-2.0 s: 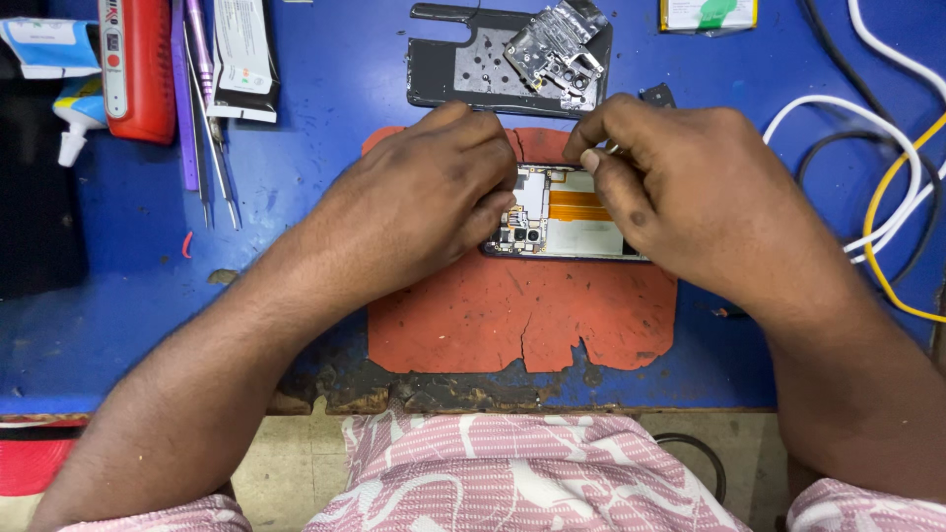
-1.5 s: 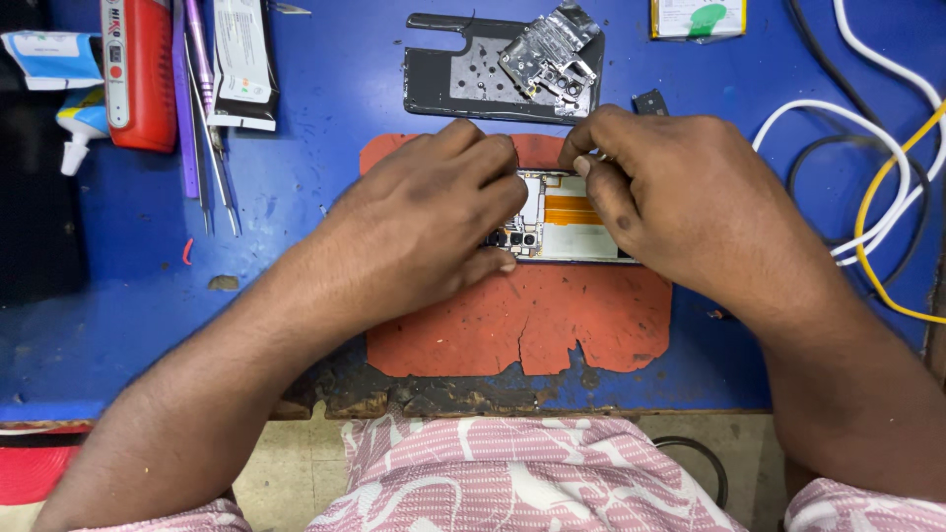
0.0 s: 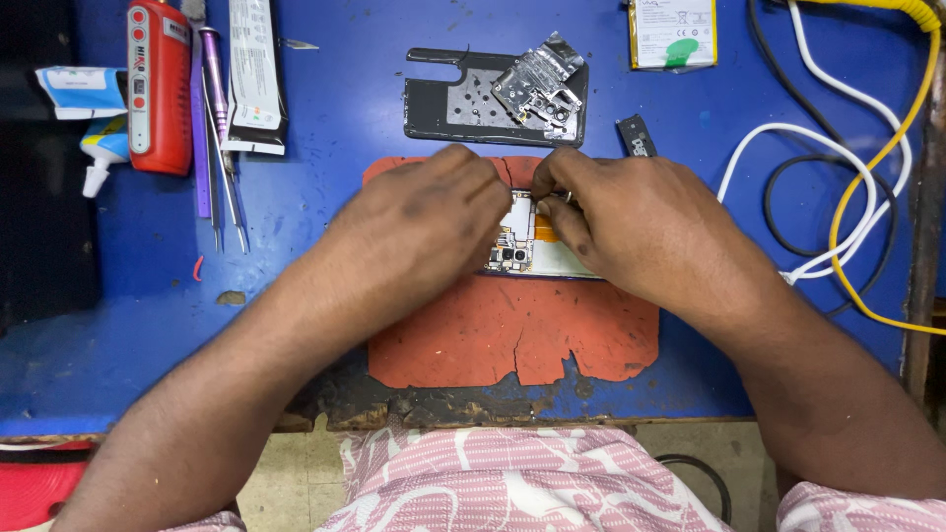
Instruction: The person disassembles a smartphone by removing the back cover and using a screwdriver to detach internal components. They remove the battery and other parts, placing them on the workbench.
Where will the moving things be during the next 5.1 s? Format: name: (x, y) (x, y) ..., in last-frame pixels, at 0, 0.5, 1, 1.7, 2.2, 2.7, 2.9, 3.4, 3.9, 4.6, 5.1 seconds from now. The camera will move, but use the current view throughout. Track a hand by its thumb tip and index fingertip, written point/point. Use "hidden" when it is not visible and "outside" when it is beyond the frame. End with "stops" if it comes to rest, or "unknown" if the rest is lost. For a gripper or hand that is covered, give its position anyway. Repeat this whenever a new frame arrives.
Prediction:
left hand: (489, 229)/(483, 213) (450, 112)/(443, 104) (428, 186)/(457, 162) (470, 237)/(480, 222) (487, 249)/(482, 242) (485, 271)/(490, 257) (484, 275)/(483, 264) (472, 269)/(482, 256) (477, 269)/(482, 255) (487, 271)/(480, 261) (475, 267)/(484, 247)
right hand: (547, 206)/(552, 184) (550, 208)/(548, 193) (564, 203)/(563, 185) (556, 217)/(558, 201) (549, 224)/(559, 200) (550, 218)/(567, 202) (548, 218)/(566, 202) (545, 219)/(558, 197) stops

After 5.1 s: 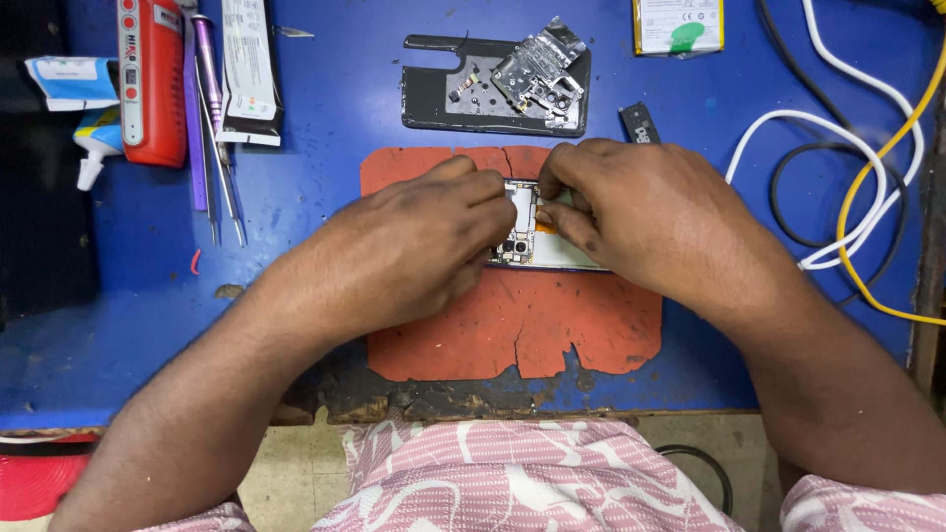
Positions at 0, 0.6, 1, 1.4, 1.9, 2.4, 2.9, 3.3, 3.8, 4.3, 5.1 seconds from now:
gold precision screwdriver: hidden (621, 135) (619, 140) (579, 185) (586, 184) (591, 231) (591, 234) (586, 236) (589, 239) (636, 162) (634, 237)
left hand: (475, 264)/(485, 242) (468, 250)/(507, 209) (480, 297)/(493, 180) (480, 289)/(491, 188) (467, 258)/(491, 183) (467, 223)/(490, 177) (467, 217)/(495, 182) (468, 217)/(499, 193) (475, 238)/(500, 230) (470, 231)/(505, 212) (471, 290)/(492, 192)
right hand: (549, 215)/(564, 187) (603, 143)/(586, 134) (655, 107)/(659, 93) (555, 202)/(573, 170) (576, 188)/(577, 171) (581, 245)/(599, 214) (582, 245)/(588, 216) (576, 255)/(584, 222) (583, 257)/(577, 222) (626, 177)/(623, 140) (592, 236)/(581, 223)

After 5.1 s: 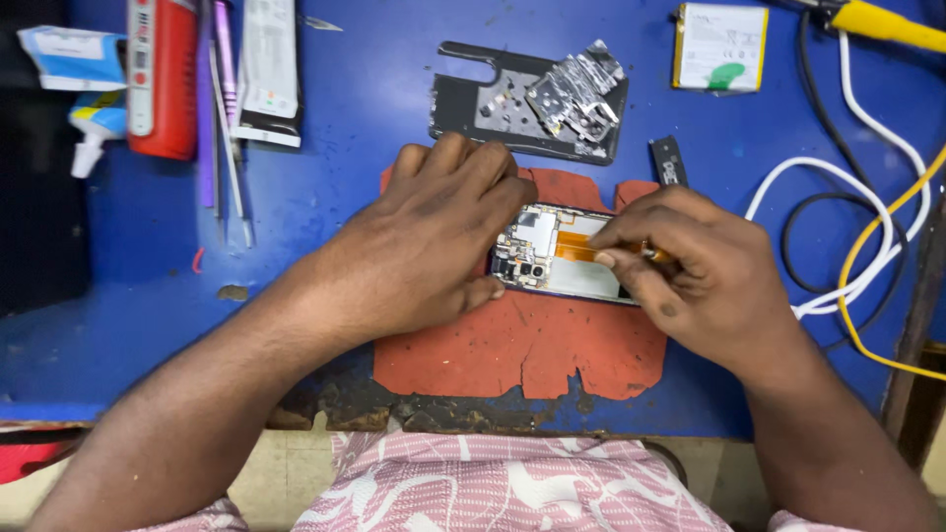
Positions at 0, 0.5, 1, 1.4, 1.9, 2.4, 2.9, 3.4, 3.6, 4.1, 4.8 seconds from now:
gold precision screwdriver: (659, 257) (610, 274) (616, 235) (596, 233) (592, 205) (631, 222) (616, 231) (606, 226) (627, 218) (616, 222) (592, 237)
right hand: (615, 252)/(607, 239) (612, 249)/(564, 239) (586, 238)/(574, 218) (568, 240)/(575, 222) (562, 226)/(586, 203) (597, 228)/(567, 198) (586, 243)/(570, 218) (583, 241)/(578, 212) (593, 228)/(592, 205) (609, 237)/(581, 204) (573, 251)/(566, 222)

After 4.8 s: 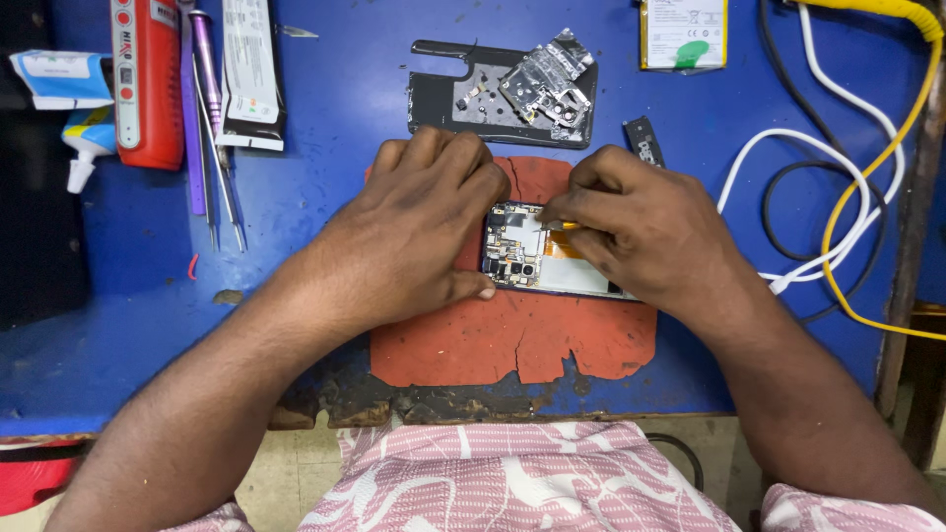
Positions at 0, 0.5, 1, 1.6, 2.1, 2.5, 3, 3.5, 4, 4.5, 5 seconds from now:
gold precision screwdriver: (576, 226) (668, 184) (585, 219) (643, 194) (574, 250) (558, 257) (571, 253) (585, 250) (553, 273) (529, 284) (564, 254)
left hand: (486, 301)/(497, 188) (483, 300)/(497, 186) (485, 304)/(493, 188) (486, 303)/(489, 184) (484, 297)/(495, 183) (479, 292)/(492, 183) stops
right hand: (559, 241)/(549, 213) (620, 189)/(608, 180) (540, 220)/(548, 199) (600, 188)/(588, 178) (573, 249)/(552, 230) (594, 243)/(546, 233) (546, 240)/(536, 230) (611, 250)/(552, 235) (568, 246)/(538, 244) (558, 251)/(551, 250) (587, 242)/(562, 232)

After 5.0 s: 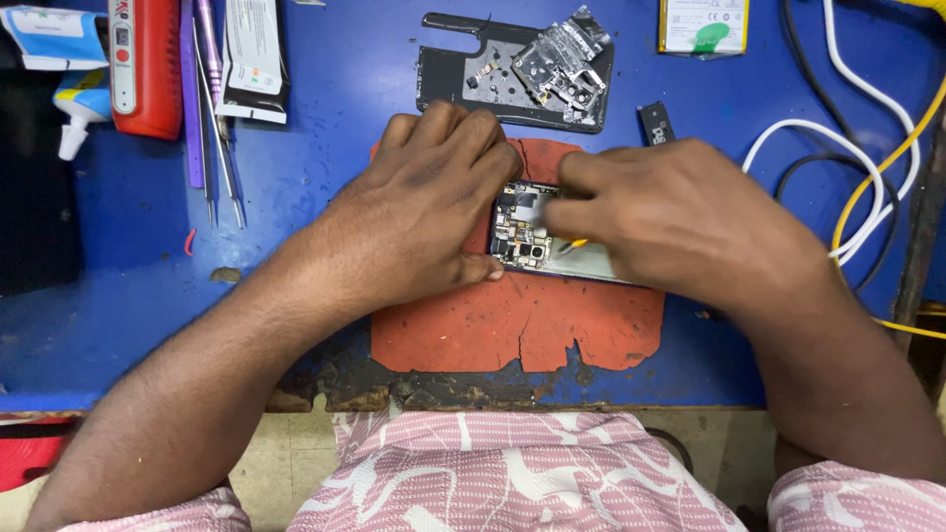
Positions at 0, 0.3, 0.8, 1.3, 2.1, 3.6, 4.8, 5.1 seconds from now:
gold precision screwdriver: (579, 242) (603, 249) (613, 252) (649, 298) (633, 295) (630, 299) stops
right hand: (602, 230)/(577, 220) (625, 247)/(555, 229) (639, 242)/(568, 229) (631, 312)/(573, 260) (613, 300)/(555, 256) (615, 300)/(554, 257) (615, 303)/(552, 255) (609, 307)/(553, 257)

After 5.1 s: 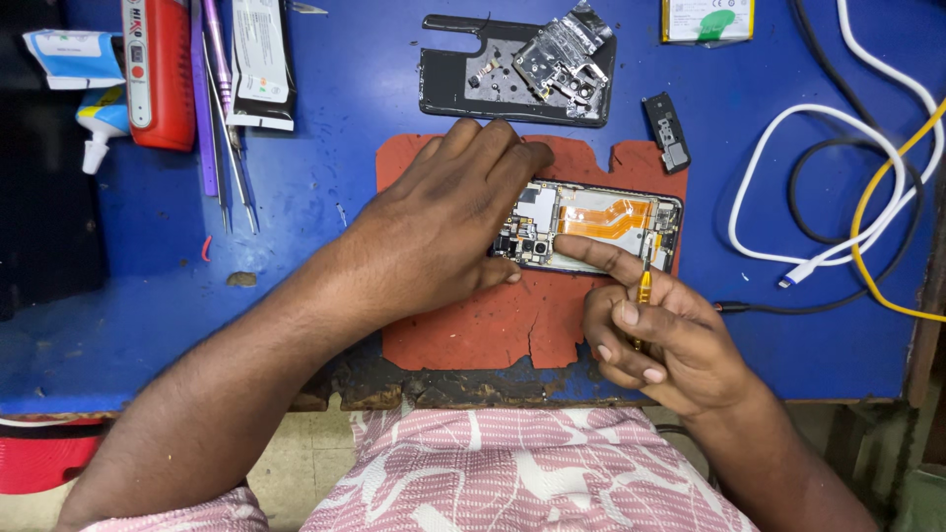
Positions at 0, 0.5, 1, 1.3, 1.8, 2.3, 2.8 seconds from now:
opened smartphone: (587, 229) (585, 234) (594, 234) (591, 235) (596, 240) (611, 242) (606, 241)
gold precision screwdriver: (643, 297) (631, 312) (675, 235) (700, 290) (701, 301) (841, 197) (784, 204)
left hand: (507, 278)/(543, 155) (505, 284)/(540, 164) (503, 270)/(559, 166) (546, 287)/(577, 186) (548, 257)/(553, 224) (551, 250)/(559, 217) (540, 252)/(564, 217)
right hand: (625, 304)/(568, 252) (574, 313)/(588, 271) (633, 228)/(668, 176) (640, 244)/(663, 226) (636, 249)/(664, 229) (809, 188)/(838, 170) (794, 157)/(822, 149)

